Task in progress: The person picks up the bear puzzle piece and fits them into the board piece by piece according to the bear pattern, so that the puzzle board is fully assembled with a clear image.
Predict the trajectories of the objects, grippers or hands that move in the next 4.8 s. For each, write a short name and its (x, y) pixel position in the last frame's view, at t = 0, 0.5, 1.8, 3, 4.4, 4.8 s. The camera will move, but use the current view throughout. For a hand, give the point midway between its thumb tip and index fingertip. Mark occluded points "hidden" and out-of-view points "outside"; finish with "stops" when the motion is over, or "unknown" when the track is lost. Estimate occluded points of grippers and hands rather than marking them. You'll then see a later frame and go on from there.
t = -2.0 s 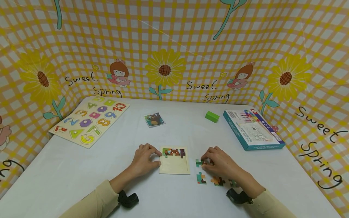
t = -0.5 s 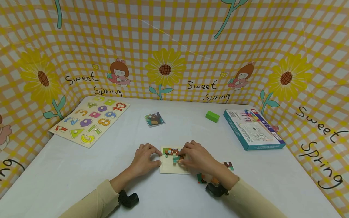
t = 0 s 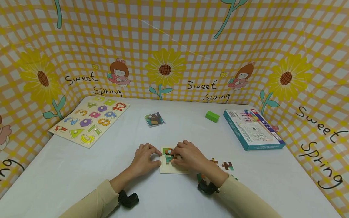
right hand: (182, 158) (179, 158) (178, 158) (178, 158) (208, 152) (219, 157)

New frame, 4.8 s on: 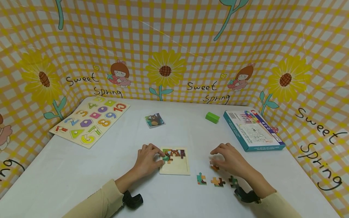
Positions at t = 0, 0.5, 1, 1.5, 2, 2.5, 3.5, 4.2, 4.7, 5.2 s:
brown and orange bear torso puzzle piece: (214, 166) (214, 166) (215, 165) (215, 165) (213, 163) (202, 160) (180, 159) (175, 159) stops
right hand: (219, 158) (225, 163) (225, 165) (225, 165) (223, 164) (214, 159) (192, 158) (187, 159) stops

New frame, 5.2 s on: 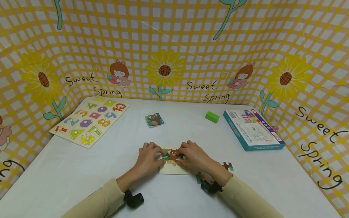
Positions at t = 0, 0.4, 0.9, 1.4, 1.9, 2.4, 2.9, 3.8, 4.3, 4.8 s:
right hand: (187, 159) (186, 159) (186, 159) (187, 159) (187, 159) (192, 156) (209, 154) (235, 164) (239, 166) (239, 166)

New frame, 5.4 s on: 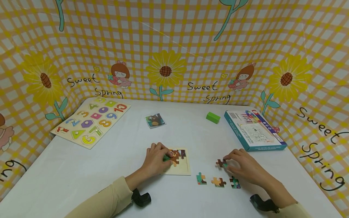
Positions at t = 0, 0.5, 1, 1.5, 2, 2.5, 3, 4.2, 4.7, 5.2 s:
dark brown and teal edge puzzle piece: (222, 163) (207, 159) (192, 157) (184, 158) stops
left hand: (181, 159) (181, 159) (181, 159) (181, 159) (181, 159) (182, 159) (188, 159) (189, 159) (179, 160) (172, 162)
right hand: (233, 163) (220, 159) (205, 157) (197, 158) (195, 159) stops

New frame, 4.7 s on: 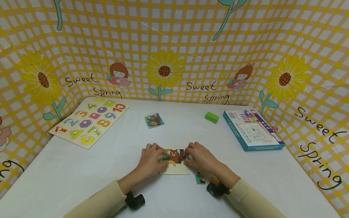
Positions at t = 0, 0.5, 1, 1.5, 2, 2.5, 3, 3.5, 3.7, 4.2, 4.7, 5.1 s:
teal and orange corner puzzle piece: (200, 179) (200, 179) (200, 179) (200, 179) (200, 179) (200, 179) (199, 178) (191, 171) (185, 168) (172, 166) (167, 166) (166, 166)
left hand: (178, 159) (171, 161) stops
right hand: (193, 159) (193, 159) (194, 159) (204, 165) (212, 176) (211, 179) (211, 178) (203, 170) (197, 168) (186, 166) (180, 166) (179, 167)

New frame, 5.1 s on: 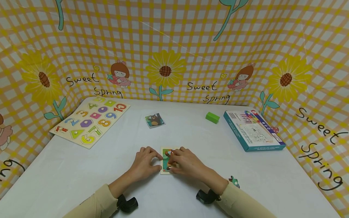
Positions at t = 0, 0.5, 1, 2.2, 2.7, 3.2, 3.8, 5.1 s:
right hand: (180, 167) (180, 167) (180, 167) (181, 166) (196, 165) (213, 170) (223, 176) (229, 181)

